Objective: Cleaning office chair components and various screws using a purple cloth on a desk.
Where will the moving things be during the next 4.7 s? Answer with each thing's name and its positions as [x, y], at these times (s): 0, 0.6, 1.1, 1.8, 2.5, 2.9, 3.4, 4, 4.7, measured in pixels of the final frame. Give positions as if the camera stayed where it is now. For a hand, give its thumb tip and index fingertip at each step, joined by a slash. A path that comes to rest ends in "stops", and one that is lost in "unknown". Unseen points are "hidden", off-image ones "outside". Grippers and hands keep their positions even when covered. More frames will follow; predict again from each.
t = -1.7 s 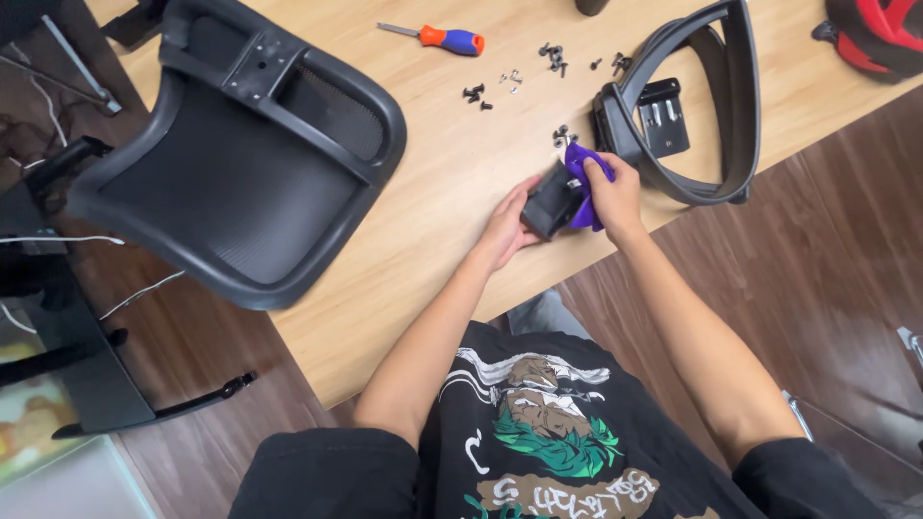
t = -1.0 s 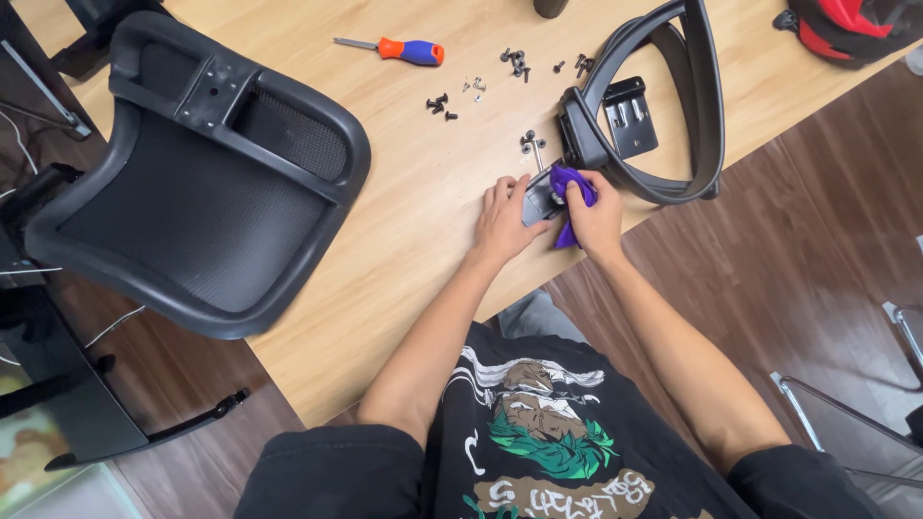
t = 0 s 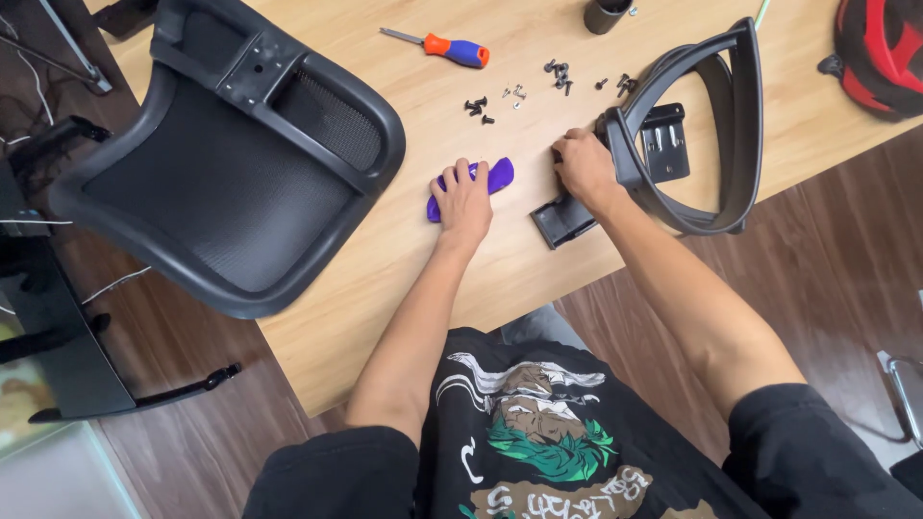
long silver bolt: [568, 165] [568, 165] [568, 165] [568, 165] [570, 186] [571, 199] [585, 217] [580, 216] [571, 213]
left hand: [480, 194]/[484, 166] [514, 197]/[508, 161] [547, 213]/[554, 183] [546, 179]/[543, 165] [547, 172]/[544, 170] [556, 180]/[552, 161] [548, 174]/[545, 170] [527, 177]/[525, 172] [541, 182]/[542, 171]
right hand: [558, 168]/[556, 149] [558, 161]/[562, 149] [571, 180]/[578, 165] [581, 171]/[568, 161] [554, 172]/[555, 168] [579, 201]/[581, 197] [583, 219]/[586, 217] [560, 177]/[561, 171] [556, 178]/[556, 175]

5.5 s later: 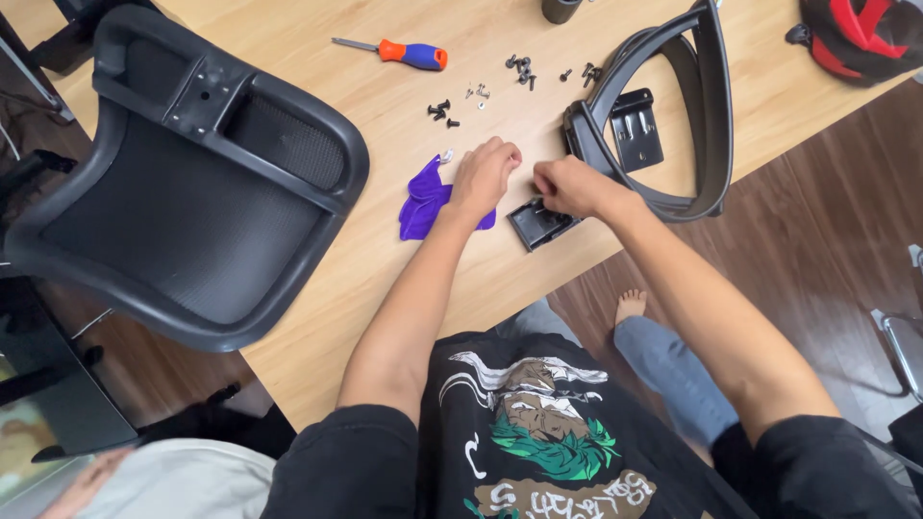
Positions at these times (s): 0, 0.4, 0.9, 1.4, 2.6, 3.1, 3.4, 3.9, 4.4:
purple cloth: [430, 203] [458, 210] [473, 203] [499, 170] [485, 148] [482, 157] [493, 158] [539, 136] [546, 153]
black screw: hidden hidden hidden [445, 105] hidden hidden hidden [517, 175] [521, 178]
left hand: [516, 162]/[516, 161] [479, 170]/[475, 154] [473, 166]/[470, 164] [460, 129]/[458, 116] [456, 139]/[460, 121] [460, 138]/[465, 130] [461, 147]/[469, 135] [510, 172]/[516, 167] [512, 177]/[520, 171]
right hand: [551, 200]/[553, 194] [545, 198]/[542, 196] [467, 201]/[467, 153] [503, 155]/[508, 133] [466, 132]/[464, 130] [466, 152]/[469, 129] [476, 140]/[470, 144] [531, 116]/[530, 118] [537, 136]/[547, 123]

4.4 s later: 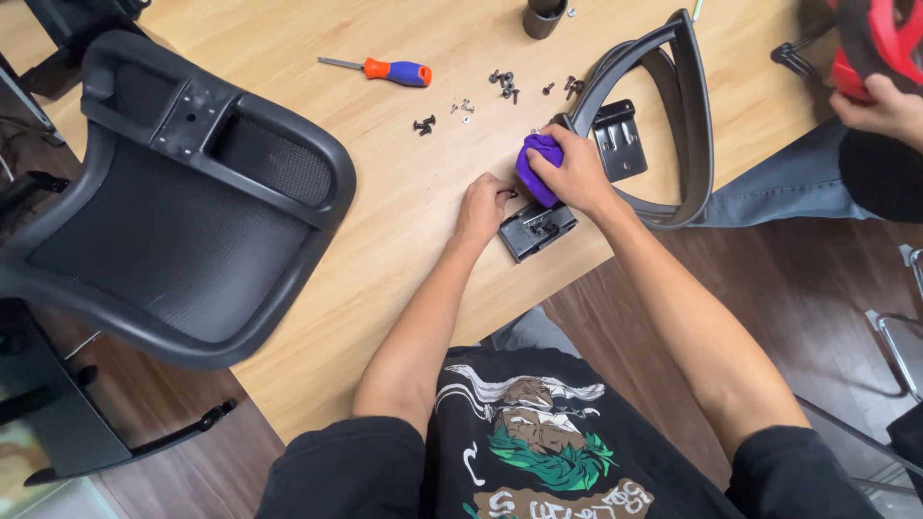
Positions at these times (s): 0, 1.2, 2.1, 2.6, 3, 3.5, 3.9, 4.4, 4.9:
purple cloth: [538, 169] [490, 168] [469, 147] [465, 152] [472, 165] [467, 150] [487, 156] [534, 155] [514, 169]
black screw: hidden [435, 138] hidden hidden hidden hidden [467, 133] [492, 192] [496, 197]
left hand: [505, 192]/[513, 186] [449, 141]/[446, 141] [447, 140]/[446, 131] [441, 131]/[445, 118] [453, 152]/[454, 134] [443, 137]/[449, 126] [463, 139]/[464, 129] [487, 187]/[490, 183] [488, 193]/[489, 191]
right hand: [529, 153]/[538, 140] [481, 154]/[488, 143] [460, 129]/[460, 116] [455, 147]/[457, 120] [460, 148]/[456, 141] [455, 144]/[454, 128] [479, 136]/[471, 128] [526, 137]/[524, 126] [502, 158]/[505, 146]

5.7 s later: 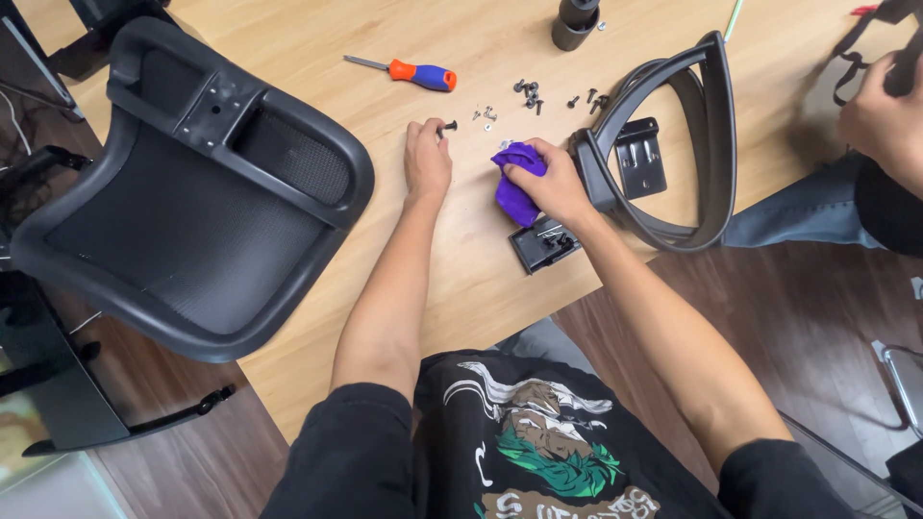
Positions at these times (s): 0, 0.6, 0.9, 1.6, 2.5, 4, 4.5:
purple cloth: [518, 180] [485, 169] [471, 171] [503, 176] [557, 177] [499, 165] [504, 164]
black screw: [438, 131] hidden hidden [481, 168] [505, 193] stops
black screw: [450, 125] [450, 125] [450, 125] [450, 125] [450, 125] [479, 134] hidden
left hand: [444, 142]/[442, 122] [467, 144]/[471, 149] [464, 141]/[469, 132] [479, 151]/[483, 142] [506, 191]/[502, 177] [484, 129]/[479, 124] [491, 147]/[492, 129]
right hand: [507, 168]/[509, 159] [474, 163]/[483, 135] [471, 158]/[480, 147] [496, 162]/[502, 154] [562, 164]/[542, 158] [492, 145]/[487, 143] [493, 160]/[488, 142]

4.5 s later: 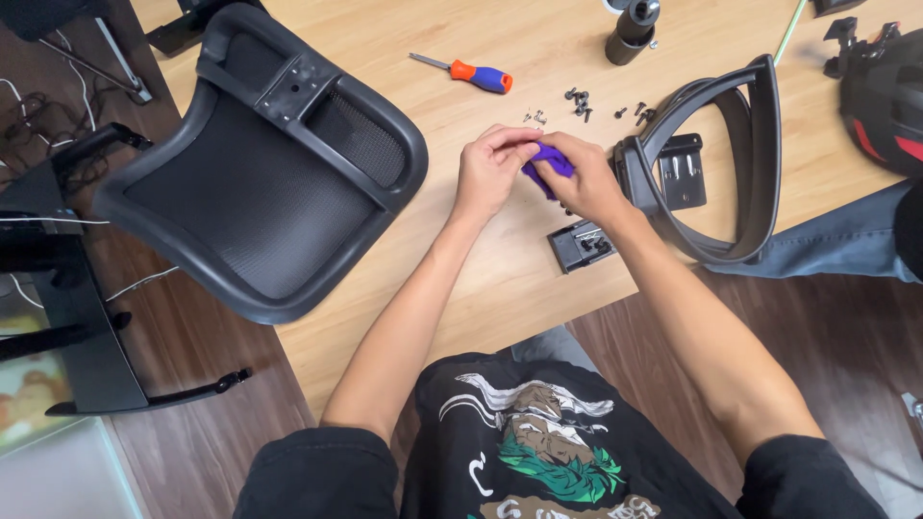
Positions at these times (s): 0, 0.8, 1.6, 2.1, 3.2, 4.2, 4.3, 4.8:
purple cloth: [547, 166] [564, 166] [585, 164] [569, 181] [574, 159] [570, 158] [570, 155] [564, 159]
black screw: hidden hidden [527, 202] [538, 202] [551, 205] stops
small silver washer: [528, 126] [528, 126] [528, 126] [528, 126] [557, 127] [551, 137] [552, 138] [553, 161]
left hand: [534, 149]/[536, 132] [537, 163]/[537, 130] [524, 195]/[524, 183] [530, 199]/[527, 190] [543, 135]/[548, 129] [543, 137]/[543, 123] stops
right hand: [536, 161]/[533, 143] [554, 166]/[553, 145] [576, 150]/[586, 136] [559, 174]/[569, 158] [567, 144]/[578, 131] [553, 150]/[559, 132] [558, 142]/[563, 129] [552, 146]/[554, 136]

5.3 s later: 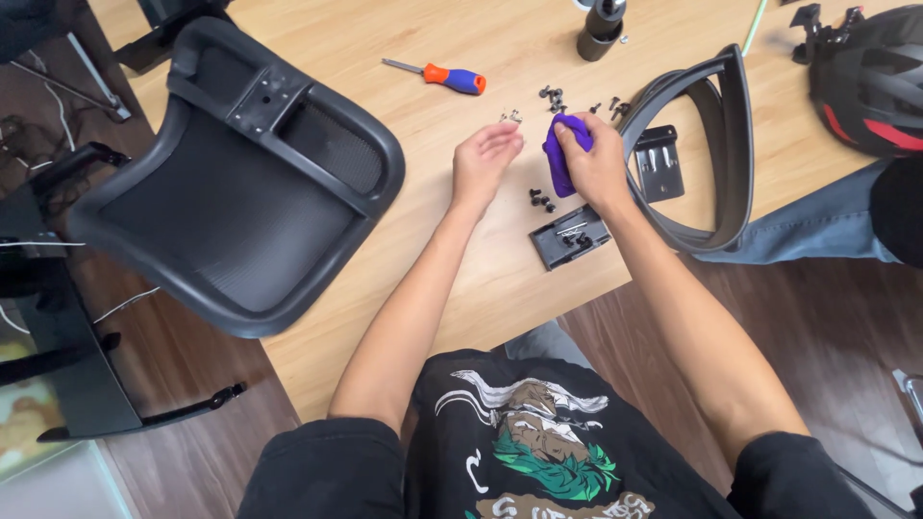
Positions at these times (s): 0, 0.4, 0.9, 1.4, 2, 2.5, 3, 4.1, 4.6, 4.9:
purple cloth: [564, 151] [578, 152] [562, 164] [564, 160] [561, 156] [540, 141] [526, 165] [544, 156] [550, 175] [564, 171]
small silver screw: hidden hidden hidden hidden hidden [517, 118] [511, 134] [524, 143] [525, 163] [523, 182]
left hand: [521, 143]/[517, 127] [533, 179]/[540, 169] [536, 178]/[542, 180] [529, 169]/[540, 167] [512, 129]/[508, 122] [518, 121]/[522, 117] [508, 137]/[509, 130] [516, 143]/[526, 147] [523, 169]/[526, 163] [520, 188]/[524, 179]
right hand: [559, 125]/[560, 125] [571, 127]/[572, 129] [554, 144]/[557, 140] [555, 141]/[558, 137] [550, 137]/[555, 133] [528, 125]/[532, 113] [518, 136]/[504, 138] [534, 145]/[533, 139] [540, 163]/[545, 160] [555, 151]/[558, 153]

